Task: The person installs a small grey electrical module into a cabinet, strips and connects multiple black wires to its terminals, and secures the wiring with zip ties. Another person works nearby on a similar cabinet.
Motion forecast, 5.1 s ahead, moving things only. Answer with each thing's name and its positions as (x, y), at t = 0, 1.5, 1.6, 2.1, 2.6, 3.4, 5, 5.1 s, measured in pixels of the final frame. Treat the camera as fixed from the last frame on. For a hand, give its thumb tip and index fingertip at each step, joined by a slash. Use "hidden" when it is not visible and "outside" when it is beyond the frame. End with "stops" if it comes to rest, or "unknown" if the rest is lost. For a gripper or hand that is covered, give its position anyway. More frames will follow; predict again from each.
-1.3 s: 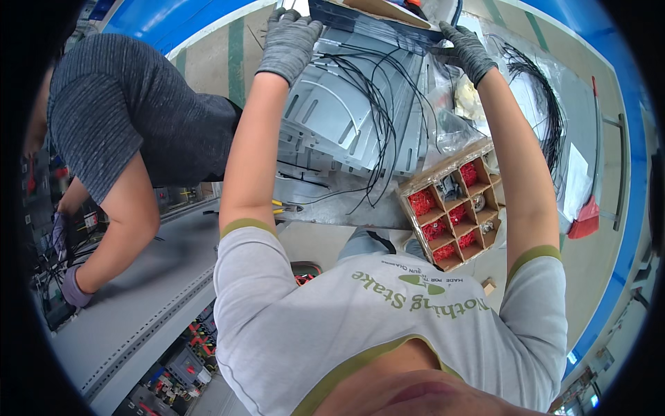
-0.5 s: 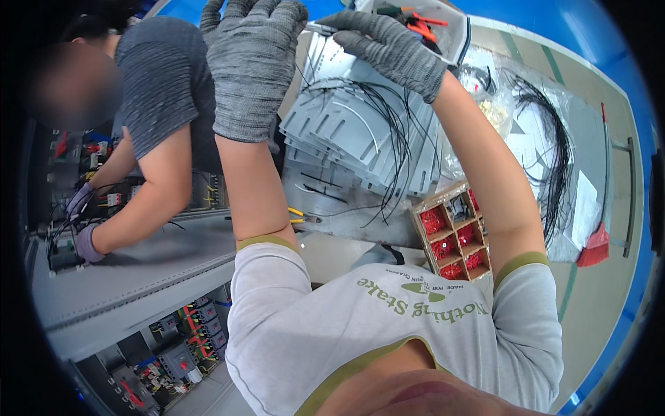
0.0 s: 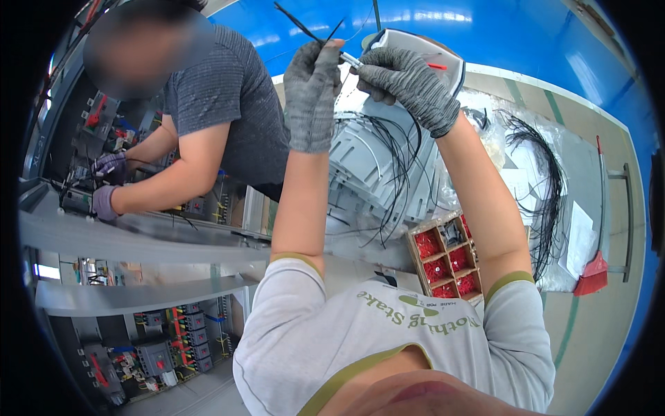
short black wire bundle with white labels and zip tie: (351, 60) (315, 288) (296, 301) (254, 312) (260, 291) (260, 278) stops
left hand: (334, 48)/(337, 44) (299, 300)/(304, 294) (294, 305)/(296, 298) (253, 310)/(253, 307) (258, 287)/(259, 286) (256, 275)/(259, 274) (263, 275)/(266, 274) (264, 276)/(266, 274)
right hand: (361, 66)/(357, 71) (352, 292)/(348, 292) (327, 301)/(325, 301) (275, 307)/(273, 307) (279, 286)/(279, 287) (273, 271)/(274, 274) (279, 270)/(281, 275) (279, 270)/(281, 274)

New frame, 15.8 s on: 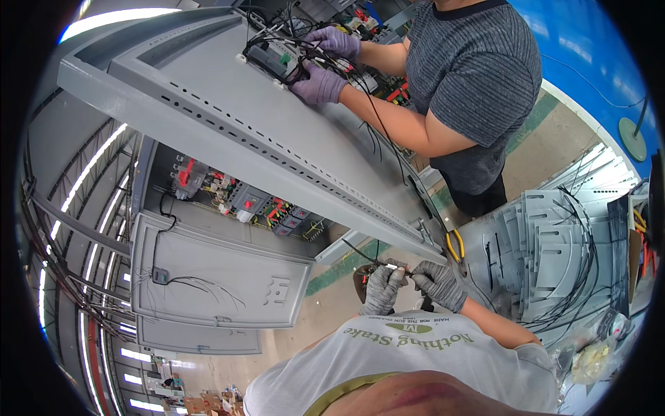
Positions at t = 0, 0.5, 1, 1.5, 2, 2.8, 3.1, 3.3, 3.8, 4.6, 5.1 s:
short black wire bundle with white labels and zip tie: (403, 271) (393, 272) (362, 253) (304, 274) (271, 294) (272, 284) (273, 283) (269, 288) (244, 330) (199, 325) (177, 297)
left hand: (400, 270)/(406, 269) (387, 268)/(394, 268) (352, 249)/(362, 252) (295, 273)/(304, 271) (261, 292)/(267, 290) (244, 283)/(248, 279) (247, 283)/(251, 285) (247, 291)/(249, 292) (224, 336)/(226, 335) (196, 343)/(197, 342) (177, 312)/(176, 312)
right hand: (416, 277)/(416, 280) (406, 278)/(405, 280) (382, 261)/(383, 260) (325, 279)/(329, 281) (286, 297)/(291, 298) (292, 285)/(295, 287) (291, 282)/(295, 285) (283, 285)/(287, 287) (255, 324)/(260, 326) (203, 316)/(204, 315) (180, 290)/(181, 288)

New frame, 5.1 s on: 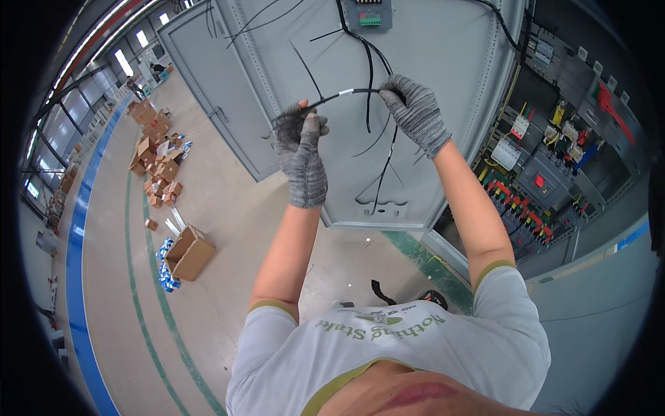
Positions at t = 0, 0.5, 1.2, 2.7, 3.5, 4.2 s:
short black wire bundle with white labels and zip tie: (357, 90) (347, 60) (363, 54) (408, 122) (390, 184) (383, 194)
long thin black wires with white labels: (392, 149) (392, 149) (392, 149) (388, 147) (391, 171) (387, 181)
left hand: (312, 116)/(304, 106) (318, 69)/(313, 66) (357, 78)/(352, 69) (385, 149)/(388, 141) (387, 180)/(387, 179) (383, 189)/(383, 184)
right hand: (384, 95)/(385, 92) (372, 63)/(373, 61) (375, 45)/(378, 43) (406, 112)/(404, 115) (392, 179)/(393, 178) (391, 184)/(393, 187)

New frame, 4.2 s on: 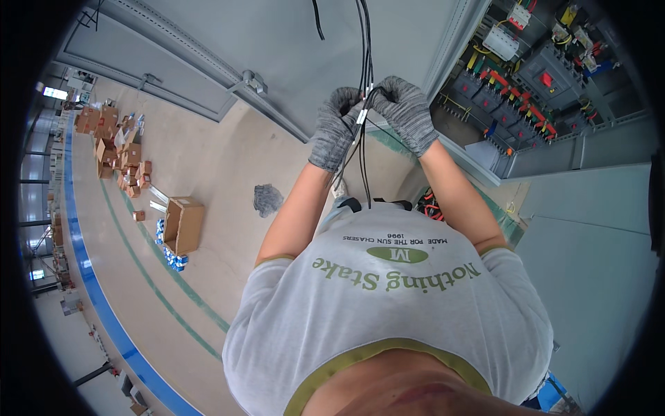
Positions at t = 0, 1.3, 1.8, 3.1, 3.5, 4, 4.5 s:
short black wire bundle with white labels and zip tie: (365, 110) (372, 64) (375, 44) (378, 27) outside (422, 34) outside
long thin black wires with white labels: (367, 92) (358, 63) (354, 64) (321, 53) (313, 64) (329, 62) (388, 41)
left hand: (364, 103)/(362, 95) (354, 96)/(356, 94) (340, 99)/(344, 99) (304, 103)/(311, 105) (293, 105)/(302, 109) (316, 109)/(326, 105) (395, 79)/(391, 73)
right hand: (373, 96)/(377, 98) (380, 56)/(379, 58) (383, 26)/(382, 31) (356, 15)/(353, 20) outside (435, 22)/(429, 20) outside

